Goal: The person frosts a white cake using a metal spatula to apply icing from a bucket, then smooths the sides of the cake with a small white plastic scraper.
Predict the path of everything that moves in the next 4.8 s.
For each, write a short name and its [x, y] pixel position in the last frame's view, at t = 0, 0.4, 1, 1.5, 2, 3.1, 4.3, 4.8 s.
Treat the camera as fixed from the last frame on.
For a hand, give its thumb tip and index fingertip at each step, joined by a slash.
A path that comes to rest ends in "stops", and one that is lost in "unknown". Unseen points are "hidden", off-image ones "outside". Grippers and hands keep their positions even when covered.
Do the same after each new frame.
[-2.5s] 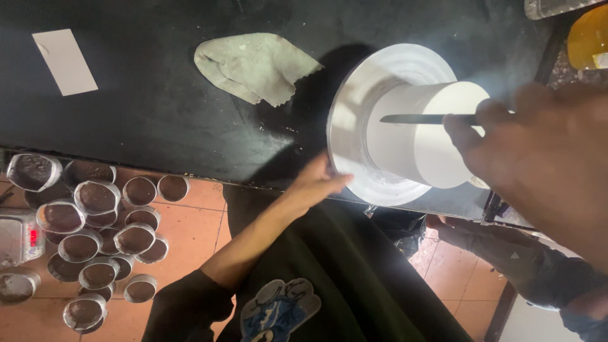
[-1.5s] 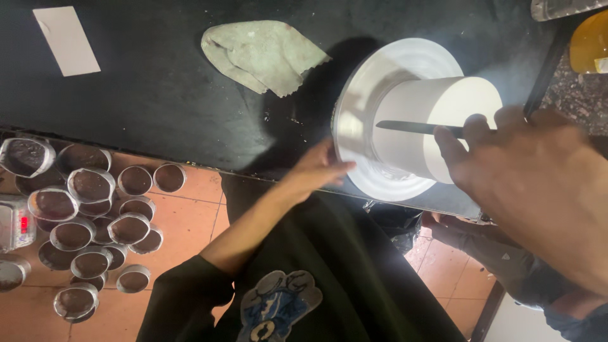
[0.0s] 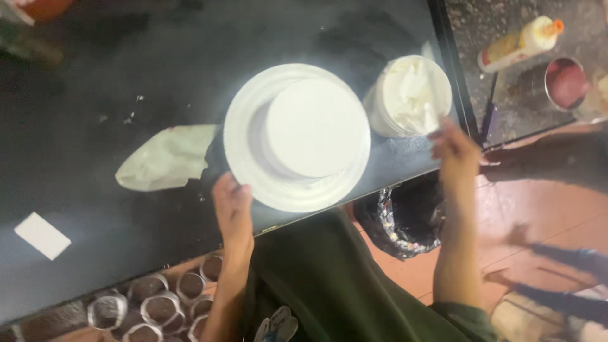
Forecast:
long metal icing spatula: [432, 123] [404, 174] [353, 173] stops
small white and blue plastic scraper card: [43, 236] [43, 236] [43, 236] [57, 238] [166, 239] [159, 223] [304, 248] [360, 217]
round metal cake turntable: [296, 138] [288, 148] stops
white frosted cylindrical cake: [312, 127] [296, 140] stops
left hand: [248, 191]/[236, 177] [226, 177]/[213, 166] [154, 227]/[148, 221] [98, 240]/[61, 241] [176, 270]/[166, 253] [172, 268]/[171, 261] [293, 245]/[288, 248] [367, 258]/[361, 260]
right hand: [436, 143]/[439, 112] [409, 217]/[409, 194] [336, 207]/[328, 201] [227, 252]/[214, 249] [205, 243]/[197, 237] [171, 223]/[148, 227] [318, 244]/[316, 226] [377, 211]/[375, 195]

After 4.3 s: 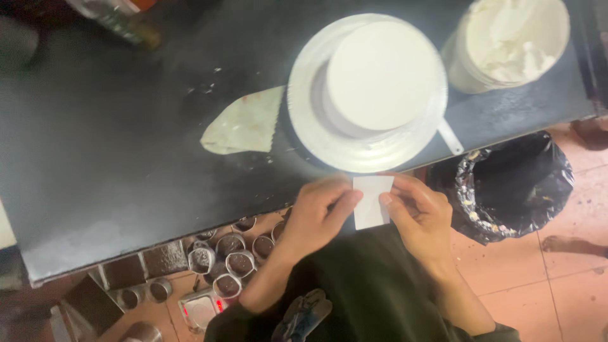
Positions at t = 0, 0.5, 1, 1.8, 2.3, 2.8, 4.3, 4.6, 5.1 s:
small white and blue plastic scraper card: [372, 201] [421, 181] [428, 179] [429, 195] [437, 165] [383, 126] [353, 148] [351, 150] [350, 154]
round metal cake turntable: [367, 94] [367, 94] [367, 94] [367, 94] [367, 94] [375, 113] [377, 114] [381, 111] [376, 113]
white frosted cylindrical cake: [380, 78] [380, 78] [380, 78] [380, 78] [380, 78] [383, 107] [384, 105] [391, 102] [382, 105]
left hand: [356, 194]/[351, 197] [446, 219]/[438, 221] [459, 173]/[462, 174] [498, 203]/[494, 203] [385, 223]/[383, 220] [317, 177]/[315, 172] [320, 182]/[314, 178] [332, 192]/[327, 181] [318, 182]/[312, 173]
right hand: [387, 197]/[387, 178] [468, 168]/[467, 149] [493, 153]/[489, 133] [509, 161]/[504, 141] [506, 139]/[509, 116] [469, 98]/[473, 86] [461, 103]/[470, 92] [459, 105]/[468, 97] [458, 108]/[468, 96]

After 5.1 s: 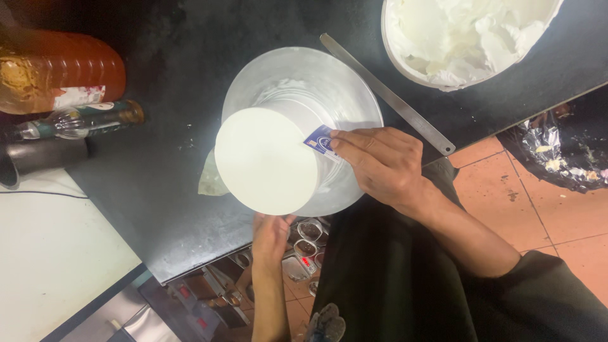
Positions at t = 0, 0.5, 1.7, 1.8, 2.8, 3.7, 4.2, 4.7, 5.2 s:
left hand: [282, 203]/[282, 189] [286, 206]/[283, 192] [282, 207]/[282, 197] [302, 218]/[303, 202] [285, 222]/[284, 205] [286, 210]/[289, 200] [302, 224]/[302, 208] [286, 217]/[285, 207] [278, 210]/[280, 205]

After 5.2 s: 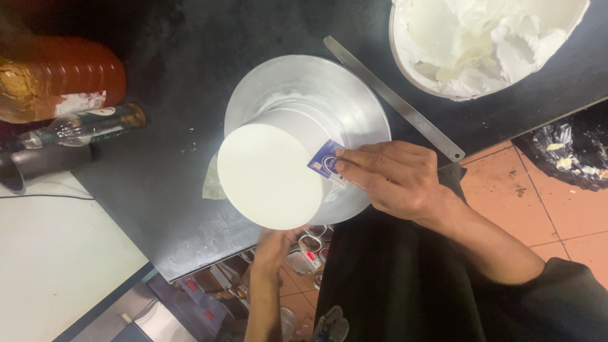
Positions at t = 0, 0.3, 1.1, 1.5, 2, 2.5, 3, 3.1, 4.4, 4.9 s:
small white and blue plastic scraper card: [330, 162] [329, 163] [333, 165] [336, 167] [368, 141] [344, 139] [336, 147] [335, 147] [337, 154] [338, 156]
left hand: [283, 211]/[284, 204] [282, 210]/[288, 200] [279, 207]/[285, 201] [284, 220]/[288, 212] [281, 218]/[283, 209] [279, 225]/[280, 209] [259, 217]/[259, 210] [266, 216]/[270, 211] [283, 215]/[286, 213] [272, 215]/[279, 215]
right hand: [345, 167]/[341, 164] [347, 168]/[342, 164] [349, 169]/[346, 165] [349, 173]/[348, 169] [384, 146]/[382, 138] [367, 143]/[357, 131] [359, 151]/[349, 136] [359, 151]/[348, 138] [361, 157]/[349, 150] [361, 159]/[349, 156]

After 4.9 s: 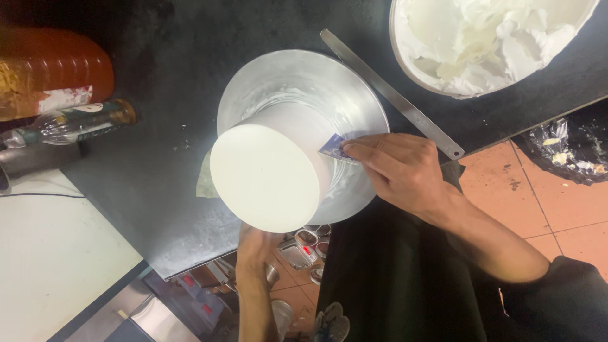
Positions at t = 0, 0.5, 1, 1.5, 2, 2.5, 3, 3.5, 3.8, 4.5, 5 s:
left hand: [269, 210]/[277, 210] [267, 208]/[276, 206] [283, 219]/[278, 211] [264, 205]/[268, 198] [278, 213]/[277, 208] [275, 212]/[275, 208] [260, 206]/[265, 202] [284, 218]/[277, 207] [280, 219]/[276, 212] [271, 213]/[274, 211] [288, 223]/[280, 210]

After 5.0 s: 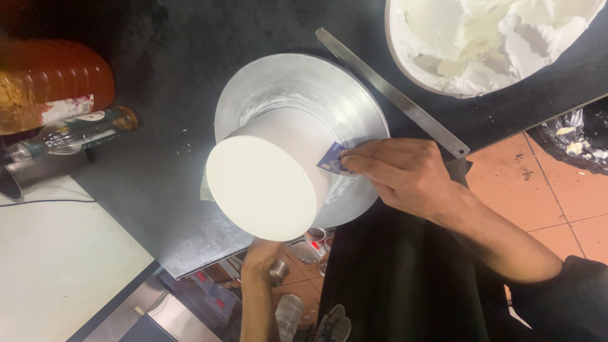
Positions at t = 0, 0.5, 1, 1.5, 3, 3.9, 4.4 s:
left hand: [292, 221]/[284, 208] [277, 212]/[279, 207] [278, 214]/[279, 210] [290, 220]/[284, 207] [291, 222]/[284, 208] [273, 215]/[278, 212] [285, 224]/[282, 214]

